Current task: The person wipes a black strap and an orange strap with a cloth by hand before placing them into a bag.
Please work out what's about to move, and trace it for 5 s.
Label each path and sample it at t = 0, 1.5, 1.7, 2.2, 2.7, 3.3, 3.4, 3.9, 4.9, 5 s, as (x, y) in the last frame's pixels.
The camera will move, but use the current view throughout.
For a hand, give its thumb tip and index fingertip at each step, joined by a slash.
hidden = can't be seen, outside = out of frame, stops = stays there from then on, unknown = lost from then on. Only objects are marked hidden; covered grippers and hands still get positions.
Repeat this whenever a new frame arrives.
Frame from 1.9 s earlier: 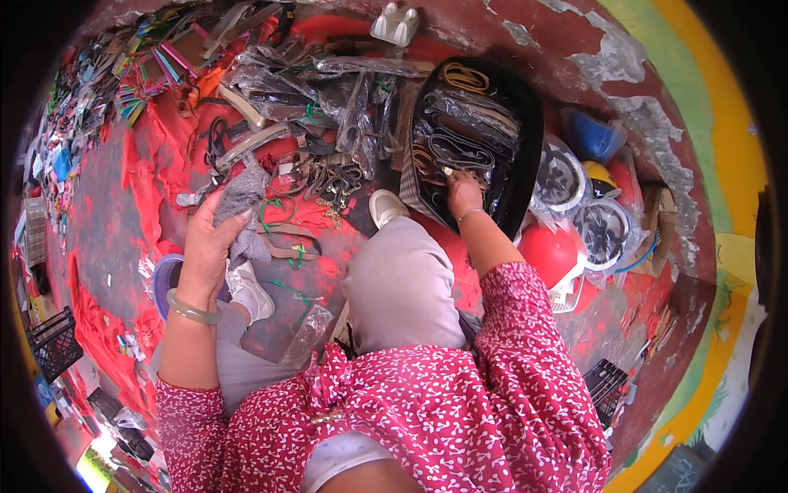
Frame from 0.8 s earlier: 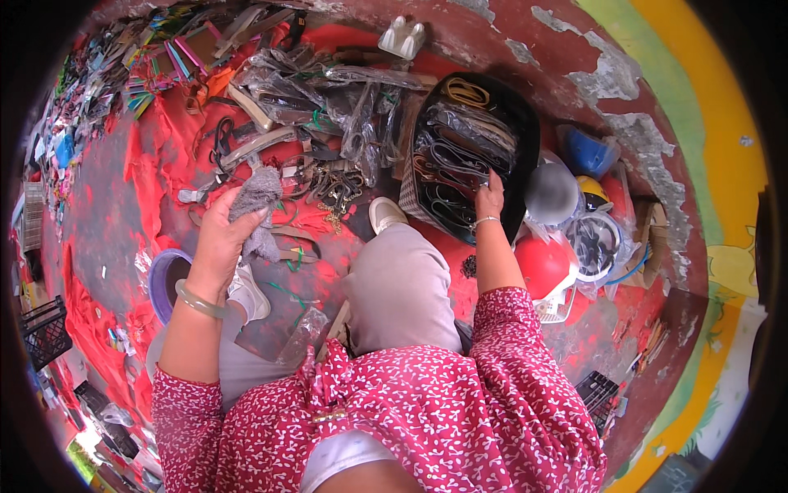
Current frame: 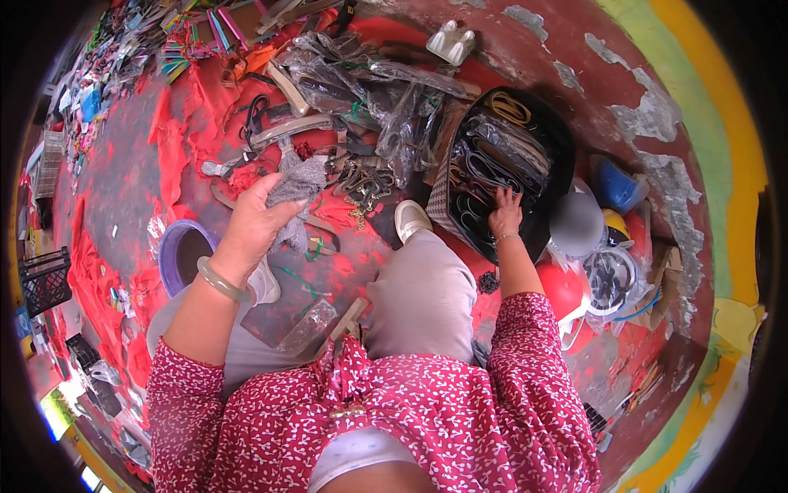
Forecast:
grey cloth: (297, 187) (317, 231) (304, 251) (324, 213) (333, 235) (363, 111) (370, 95) (380, 109) (261, 84) (263, 106)
black belt with silver buckle: (313, 222) (313, 222) (313, 222) (299, 228) (277, 228) (183, 149) (162, 149) (144, 144) (290, 73) (302, 80)
left hand: (299, 204)/(305, 179) (258, 197)/(268, 199) (260, 194)/(266, 199) (237, 173)/(227, 170) (231, 202)/(232, 199) (111, 161)/(120, 132) (81, 158)/(88, 129) unknown
right hand: (496, 210)/(499, 183) (319, 197)/(297, 193) (289, 187)/(280, 204) (324, 135)/(326, 173) (319, 156)/(316, 190) (374, 69)/(346, 56) (397, 46)/(375, 34) (397, 64)/(377, 69) (260, 62)/(261, 28) (245, 77)/(252, 38)

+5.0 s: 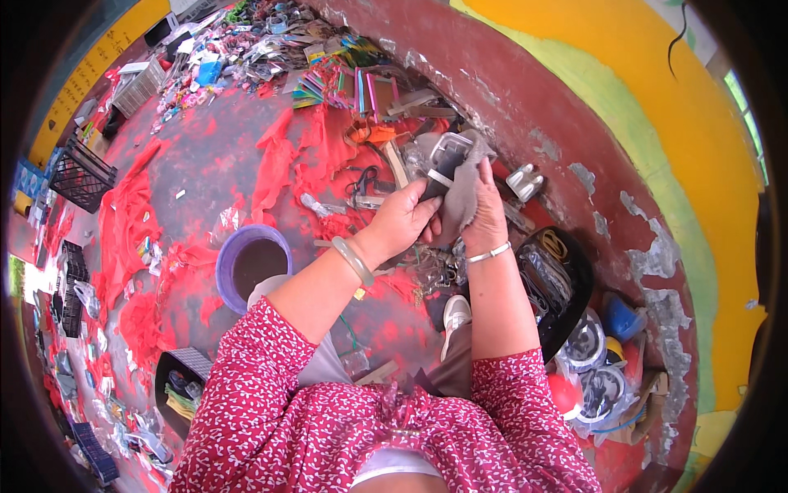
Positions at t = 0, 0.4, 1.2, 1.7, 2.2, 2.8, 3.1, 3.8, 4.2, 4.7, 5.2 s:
grey cloth: (464, 187) (466, 204) (472, 205) (436, 189) (441, 197) (451, 185) (496, 188) (451, 204) (444, 204) (453, 188) (433, 198)
black belt with silver buckle: (438, 175) (451, 195) (448, 194) (415, 172) (423, 163) (409, 192) (438, 174) (428, 204) (423, 202) (396, 159) (430, 168)
left hand: (437, 201)/(444, 200) (449, 220)/(453, 226) (436, 216)/(439, 222) (398, 189)/(398, 156) (418, 178)/(415, 155) (424, 203)/(434, 184) (429, 197)/(432, 169) (436, 220)/(447, 196) (437, 217)/(444, 198) (403, 169)/(399, 145) (422, 181)/(418, 163)
right hand: (469, 168)/(470, 146) (480, 161)/(466, 163) (510, 168)/(481, 164) (457, 180)/(449, 156) (460, 179)/(462, 154) (428, 174)/(418, 168) (527, 163)/(506, 150) (467, 168)/(461, 164) (458, 171)/(452, 165) (499, 161)/(460, 146) (444, 169)/(436, 165)

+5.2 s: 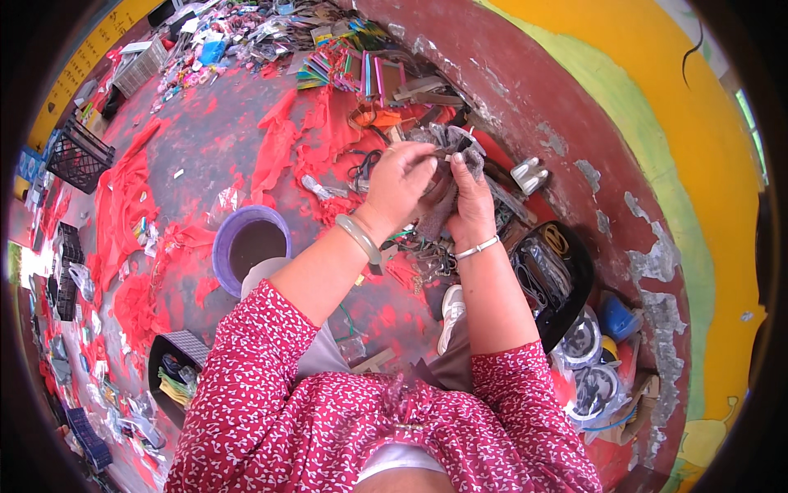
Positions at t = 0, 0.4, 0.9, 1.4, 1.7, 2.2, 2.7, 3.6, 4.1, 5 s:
grey cloth: (443, 185) (437, 205) (412, 207) (416, 229) (437, 214) (426, 224) (415, 218) (432, 168) (401, 173) (446, 204)
black belt with silver buckle: (443, 154) (399, 176) (388, 167) (420, 167) (415, 224) (422, 151) (410, 156) (398, 147) (370, 138) (377, 122)
left hand: (433, 167)/(429, 148) (388, 126)/(401, 132) (375, 116)/(398, 130) (407, 134)/(435, 151) (434, 162)/(443, 158) (425, 154)/(434, 155) (403, 139)/(414, 134) (377, 122)/(398, 136) (338, 115)/(368, 108) (272, 104)/(319, 102)
right hand: (456, 155)/(448, 151) (451, 164)/(440, 172) (447, 167)/(424, 160) (417, 186)/(417, 171) (442, 168)/(427, 170) (425, 174)/(417, 171) (413, 188)/(404, 188) (449, 186)/(452, 153) (416, 191)/(419, 176) (453, 207)/(462, 194)

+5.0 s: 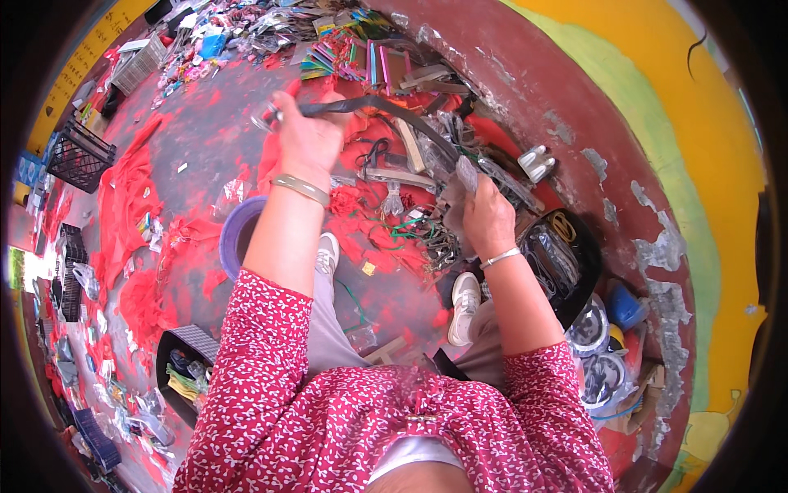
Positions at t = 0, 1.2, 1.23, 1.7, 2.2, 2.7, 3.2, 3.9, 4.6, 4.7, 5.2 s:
grey cloth: (461, 191) (444, 192) (446, 192) (464, 195) (418, 152) (442, 191) (487, 220) (431, 156) (461, 209) (466, 213) (549, 203)
black belt with silver buckle: (392, 108) (384, 147) (385, 146) (399, 126) (393, 125) (393, 144) (406, 155) (413, 128) (387, 151) (396, 156) (342, 118)
left hand: (283, 91)/(331, 89) (331, 108)/(346, 105) (331, 108)/(347, 106) (331, 88)/(368, 94) (373, 104)/(392, 109) (350, 102)/(361, 106) (329, 101)/(342, 102) (394, 101)/(419, 109) (325, 101)/(337, 104) (332, 103)/(343, 106) (298, 85)/(331, 83)
right hand: (468, 194)/(476, 181) (464, 206)/(467, 201) (466, 208)/(469, 202) (477, 199)/(486, 196) (435, 175)/(438, 175) (461, 211)/(465, 207) (506, 232)/(510, 231) (449, 183)/(455, 182) (471, 228)/(487, 226) (478, 230)/(493, 229) (568, 211)/(565, 193)

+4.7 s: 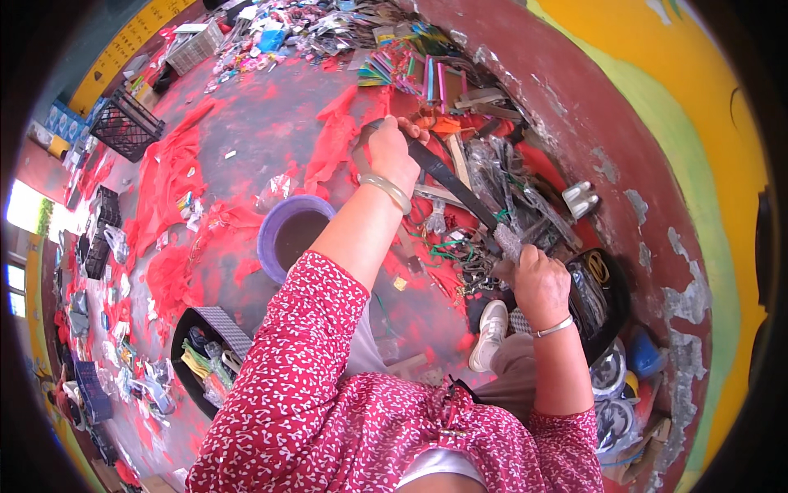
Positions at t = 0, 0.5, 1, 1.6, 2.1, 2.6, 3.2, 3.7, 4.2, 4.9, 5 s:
grey cloth: (507, 244) (587, 243) (512, 196) (500, 220) (503, 239) (508, 246) (486, 244) (502, 287) (574, 351) (679, 185) (668, 183)
black belt with silver buckle: (447, 179) (398, 134) (481, 166) (498, 178) (499, 172) (510, 174) (487, 182) (471, 189) (516, 196) (578, 163) (559, 181)
left hand: (389, 117)/(400, 122) (357, 95)/(390, 97) (471, 141)/(501, 153) (482, 153)/(517, 176) (513, 182)/(525, 184) (523, 185)/(540, 188) (483, 134)/(514, 158) (424, 102)/(460, 108) (405, 73)/(446, 71) (495, 138)/(496, 150) (510, 147)/(510, 142)
right hand: (517, 262)/(531, 263) (604, 253)/(603, 235) (556, 186)/(532, 165) (519, 197)/(506, 192) (532, 195)/(512, 193) (528, 204)/(512, 194) (493, 211)/(484, 216) (504, 260)/(502, 273) (586, 325)/(587, 335) (688, 201)/(697, 201) (685, 197)/(694, 194)

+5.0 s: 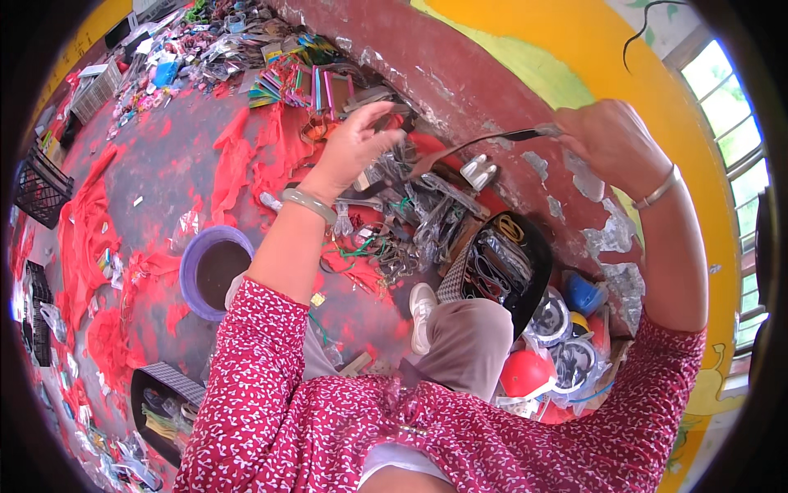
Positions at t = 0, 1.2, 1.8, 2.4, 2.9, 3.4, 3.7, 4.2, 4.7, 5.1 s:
grey cloth: (549, 129) (450, 160) (387, 174) (380, 193) (374, 201) (380, 200) (380, 200) (376, 200) (367, 238) (394, 246)
black belt with silver buckle: (443, 153) (340, 137) (386, 99) (371, 111) (361, 102) (373, 103) (373, 102) (357, 100) (316, 155) (314, 153)
left hand: (393, 134)/(393, 130) (326, 94)/(368, 87) (381, 129)/(403, 118) (383, 126)/(406, 143) (377, 117)/(399, 142) (384, 126)/(404, 150) (391, 130)/(408, 154) (366, 113)/(392, 139) (266, 85)/(302, 93) (237, 88)/(275, 85)
right hand: (569, 137)/(578, 133) (502, 104)/(484, 105) (381, 168)/(379, 148) (392, 165)/(373, 160) (384, 179)/(366, 178) (390, 177)/(376, 162) (402, 172)/(377, 166) (384, 177)/(369, 180) (371, 229)/(353, 227) (401, 237)/(383, 234)

